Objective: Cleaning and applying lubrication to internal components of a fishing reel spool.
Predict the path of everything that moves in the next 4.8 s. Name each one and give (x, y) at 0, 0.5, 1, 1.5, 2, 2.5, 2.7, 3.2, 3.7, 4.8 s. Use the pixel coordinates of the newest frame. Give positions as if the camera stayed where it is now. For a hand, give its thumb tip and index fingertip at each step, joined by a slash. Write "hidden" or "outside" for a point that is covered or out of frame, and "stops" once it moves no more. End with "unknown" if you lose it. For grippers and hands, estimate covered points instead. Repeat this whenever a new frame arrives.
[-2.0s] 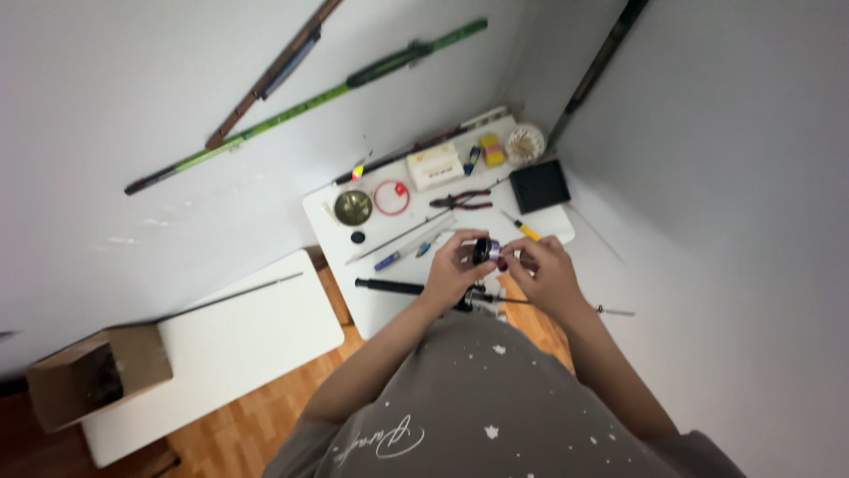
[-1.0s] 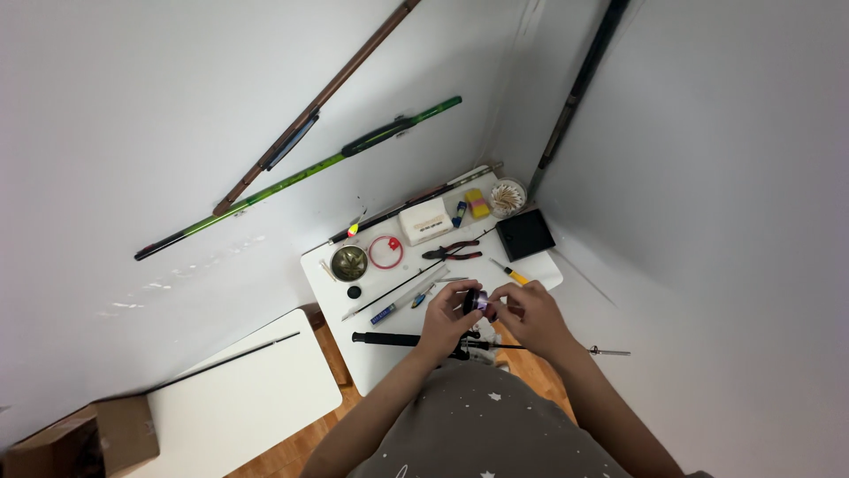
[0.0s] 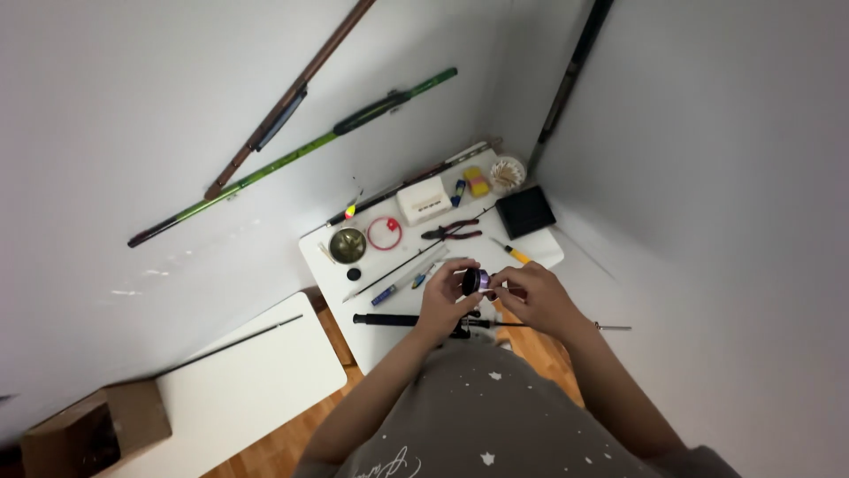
wooden cotton swab: (504, 291) (507, 278) (503, 287) (504, 282) (503, 273) (503, 275) (501, 285) (501, 283) stops
right hand: (498, 292)/(496, 286) (502, 283)/(500, 276) (496, 291)/(496, 288) (499, 284)/(499, 283) stops

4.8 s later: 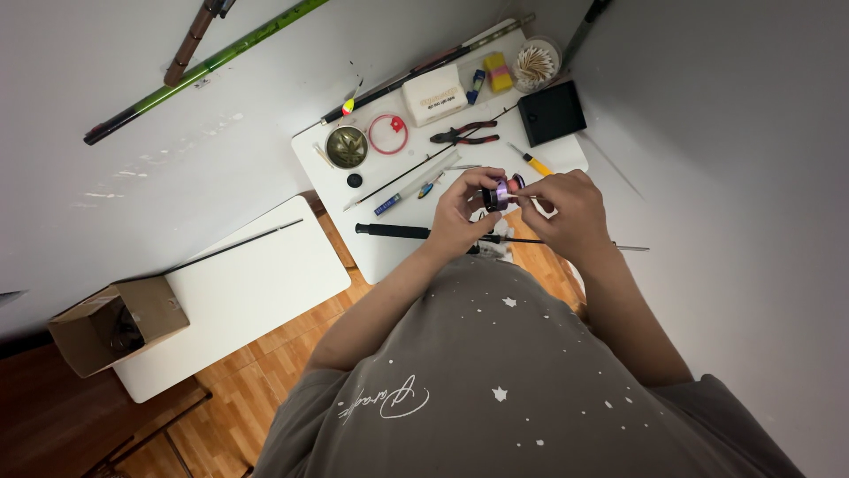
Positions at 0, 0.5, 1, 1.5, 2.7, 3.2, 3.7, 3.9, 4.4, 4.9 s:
left hand: (499, 215)/(494, 187) (501, 211)/(494, 173) (502, 212)/(497, 175) (498, 211)/(495, 175) (499, 210)/(497, 181) (501, 214)/(490, 164) (504, 209)/(500, 172) stops

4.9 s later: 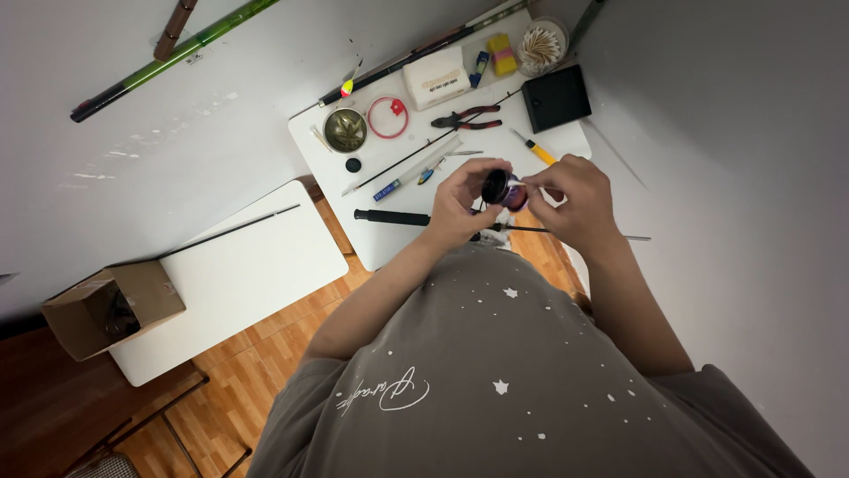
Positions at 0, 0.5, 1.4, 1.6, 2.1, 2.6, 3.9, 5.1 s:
wooden cotton swab: (533, 185) (537, 184) (547, 183) (542, 184) (533, 187) (535, 188) (521, 197) (530, 190)
right hand: (531, 190)/(527, 186) (528, 186)/(529, 182) (535, 183)/(534, 176) (528, 185)/(530, 182) (530, 189)/(528, 182) (528, 189)/(528, 185) (512, 196)/(515, 191) (523, 191)/(525, 185)

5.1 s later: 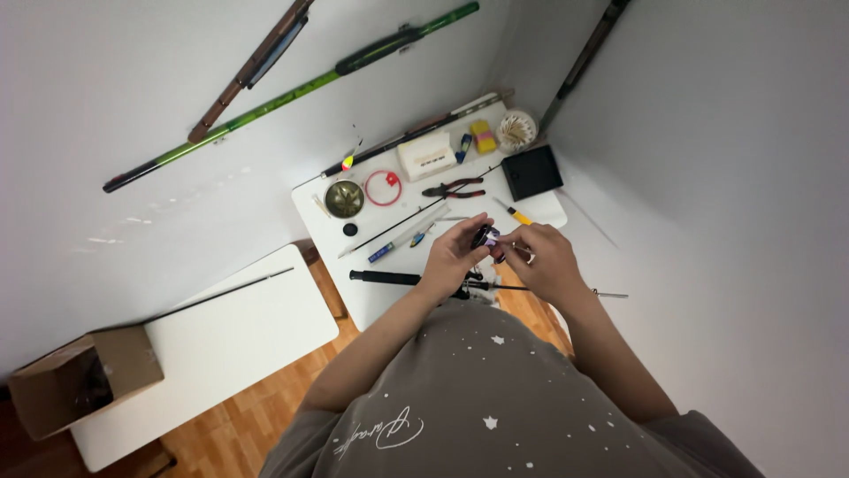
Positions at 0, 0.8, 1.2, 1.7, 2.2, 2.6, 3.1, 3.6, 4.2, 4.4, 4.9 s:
left hand: (486, 250)/(487, 218) (491, 257)/(490, 225) (490, 255)/(485, 226) (489, 256)/(479, 212) (489, 263)/(478, 221) (486, 260)/(471, 209) (484, 264)/(483, 220) (479, 262)/(480, 219) (487, 257)/(476, 208) (488, 259)/(473, 214) (481, 260)/(466, 206)

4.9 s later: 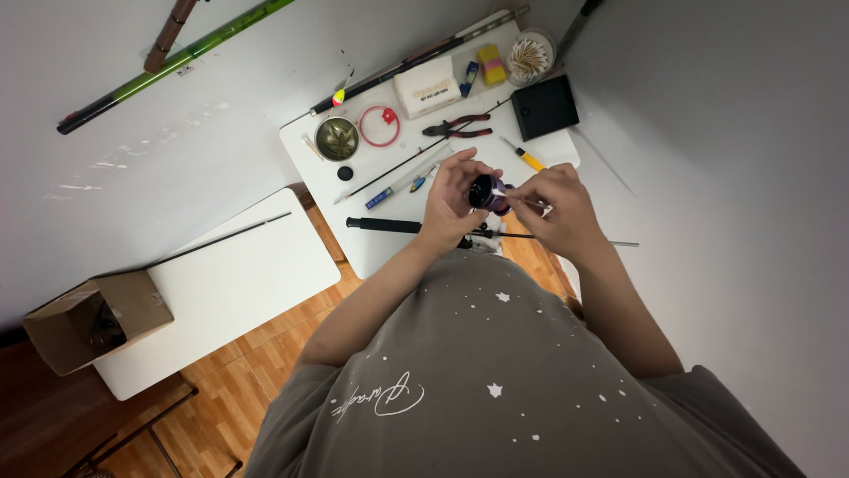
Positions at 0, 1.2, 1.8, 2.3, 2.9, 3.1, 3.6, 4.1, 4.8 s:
purple and black reel spool: (488, 194) (499, 191) (499, 191) (501, 190) (498, 177) (498, 176) (500, 187) stops
wooden cotton swab: (520, 199) (527, 201) (529, 195) (531, 168) (517, 185) (515, 185) (530, 180) (526, 198) (523, 199)
left hand: (488, 213)/(474, 151) (491, 213)/(484, 167) (490, 212)/(487, 168) (490, 211)/(489, 171) (495, 199)/(485, 160) (495, 196)/(487, 159) (500, 207)/(495, 166) stops
right hand: (512, 202)/(514, 196) (520, 205)/(517, 198) (516, 201)/(520, 194) (529, 177)/(527, 173) (513, 187)/(511, 180) (513, 186)/(511, 179) (524, 184)/(524, 179) (514, 194)/(520, 196) (520, 205)/(518, 201)

